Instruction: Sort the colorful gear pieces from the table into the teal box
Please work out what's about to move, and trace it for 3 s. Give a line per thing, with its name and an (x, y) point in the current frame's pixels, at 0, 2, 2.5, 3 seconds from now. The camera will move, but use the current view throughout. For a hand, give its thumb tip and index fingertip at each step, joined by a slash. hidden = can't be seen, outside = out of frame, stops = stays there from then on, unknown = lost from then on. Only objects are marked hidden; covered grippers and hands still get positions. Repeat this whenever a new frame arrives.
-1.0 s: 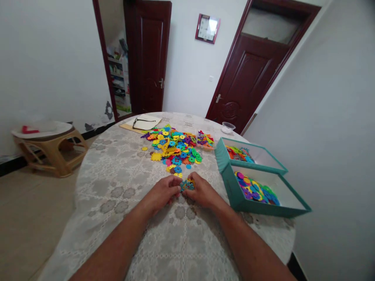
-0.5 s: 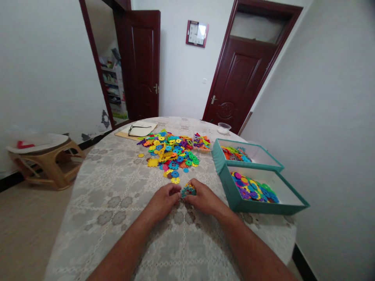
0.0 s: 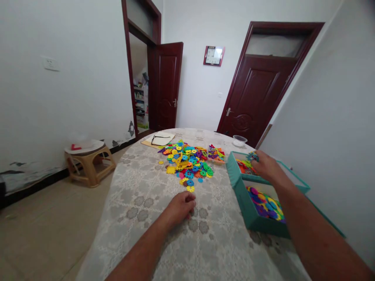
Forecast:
black-framed eyeglasses: (159, 140) (159, 140) (167, 142) (171, 148)
pile of colorful gears: (187, 162) (189, 167) (188, 168) (192, 173)
stack of blue and gray gears: (253, 157) (258, 165) stops
left hand: (196, 205)/(196, 201) (183, 145)/(178, 142) (185, 152)/(183, 148) (191, 163)/(189, 160)

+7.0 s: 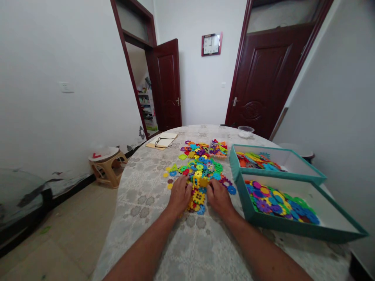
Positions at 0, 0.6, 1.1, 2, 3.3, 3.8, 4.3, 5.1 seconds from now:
yellow square gear piece: (203, 182) (205, 182) (209, 177) (205, 181) hidden hidden hidden hidden
bunch of purple gear pieces: hidden hidden (190, 192) (186, 184) (186, 189) (192, 186) (191, 193) (190, 184)
left hand: (190, 183)/(191, 178) (187, 187)/(191, 177) (189, 184)/(189, 175) (189, 186)/(189, 171) (184, 175)/(187, 182) (191, 187)/(196, 183) (189, 199)/(190, 192) (186, 184)/(188, 187)
right hand: (210, 186)/(208, 187) (210, 185)/(209, 187) (211, 181)/(213, 186) (208, 186)/(208, 181) (252, 156)/(249, 146) (196, 188)/(194, 186) (210, 182)/(207, 182) (202, 185)/(204, 186)

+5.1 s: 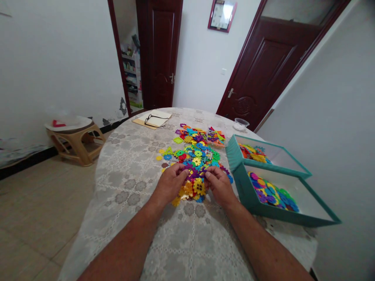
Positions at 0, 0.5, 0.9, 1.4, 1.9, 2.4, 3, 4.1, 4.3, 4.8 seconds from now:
bunch of purple gear pieces: (191, 171) (193, 173) (192, 172) (182, 165) (183, 166) (196, 170) hidden hidden hidden hidden
stack of yellow square gears: hidden hidden hidden hidden hidden hidden hidden (191, 187) (186, 177) (185, 175)
left hand: (188, 171)/(189, 174) (190, 170)/(192, 169) (190, 170)/(192, 169) (183, 165)/(183, 162) (185, 166)/(186, 163) (192, 172)/(194, 169) (174, 161)/(175, 158) (189, 194)/(189, 185) (183, 183)/(183, 184) (185, 181)/(181, 181)
right hand: (205, 173)/(206, 174) (205, 176)/(206, 175) (201, 181)/(199, 179) (205, 171)/(202, 168) (219, 134)/(217, 130) (202, 169)/(198, 167) (244, 154)/(243, 161) (204, 184)/(203, 187) (206, 178)/(205, 176) (204, 179)/(206, 177)

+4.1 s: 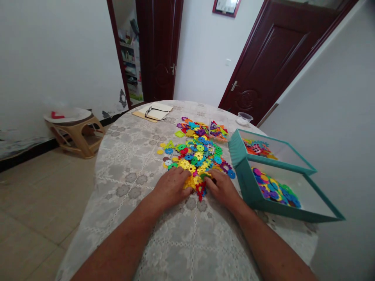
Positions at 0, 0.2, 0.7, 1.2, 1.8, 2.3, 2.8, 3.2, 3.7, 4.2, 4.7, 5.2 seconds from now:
stack of yellow square gears: (192, 182) (188, 172) (187, 170) (186, 169) (198, 179) (228, 163) hidden hidden hidden hidden hidden hidden
yellow and purple open-frame gears: hidden hidden hidden hidden hidden (219, 172) (219, 172) (218, 171) (218, 175) (210, 173) (202, 172) (198, 174)
left hand: (191, 188)/(190, 180) (185, 178)/(184, 179) (187, 175)/(182, 176) (187, 171)/(183, 173) (196, 173)/(191, 179) (183, 168)/(180, 173) (184, 169)/(182, 173) (184, 171)/(182, 173) (185, 172)/(183, 175) (190, 173)/(186, 178) (192, 175)/(188, 181) (193, 174)/(188, 179)
right hand: (206, 178)/(205, 181) (208, 173)/(207, 171) (206, 174)/(208, 172) (212, 171)/(208, 172) (200, 182)/(201, 170) (231, 167)/(227, 163) (243, 156)/(237, 150) (220, 169)/(223, 165) (222, 176)/(218, 171) (211, 171)/(210, 164) (205, 170)/(207, 164) (199, 173)/(200, 167)

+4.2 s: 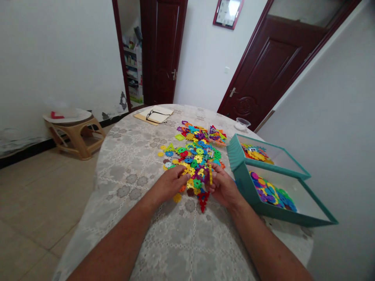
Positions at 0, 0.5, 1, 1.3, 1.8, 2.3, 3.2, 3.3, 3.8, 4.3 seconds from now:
yellow and purple open-frame gears: (210, 175) (202, 174) (198, 176) (227, 162) hidden hidden hidden hidden hidden hidden
yellow toothed piece: hidden hidden hidden (184, 166) (182, 164) (176, 163) (162, 151) (162, 151) (167, 150) (169, 151)
left hand: (190, 175)/(186, 180) (192, 177)/(188, 183) (193, 176)/(188, 181) (188, 170)/(183, 176) (183, 170)/(179, 175) (177, 166)/(177, 169) (163, 154)/(165, 156) (164, 154)/(166, 156) (171, 157)/(170, 158) (171, 157)/(173, 160)
right hand: (210, 173)/(209, 167) (205, 172)/(206, 167) (199, 175)/(199, 169) (228, 163)/(226, 157) (259, 150)/(258, 141) (210, 174)/(206, 167) (209, 172)/(209, 169) (210, 173)/(209, 171) (212, 171)/(210, 169) (209, 213)/(202, 204)

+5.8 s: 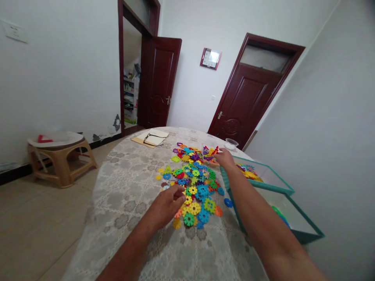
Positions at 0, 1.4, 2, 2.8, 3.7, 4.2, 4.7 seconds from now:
small stack of green and yellow round gears: (189, 219) (189, 219) (200, 212) (198, 211) (241, 186) hidden hidden
left hand: (187, 197)/(187, 193) (187, 212)/(189, 200) (186, 213)/(189, 204) (188, 213)/(196, 206) (185, 201)/(187, 197) (185, 206)/(186, 202) (185, 207)/(186, 204)
right hand: (216, 155)/(215, 151) (204, 203)/(202, 194) (202, 212)/(200, 201) (198, 218)/(194, 205) (237, 189)/(234, 181) (236, 192)/(229, 185) (203, 204)/(201, 196)

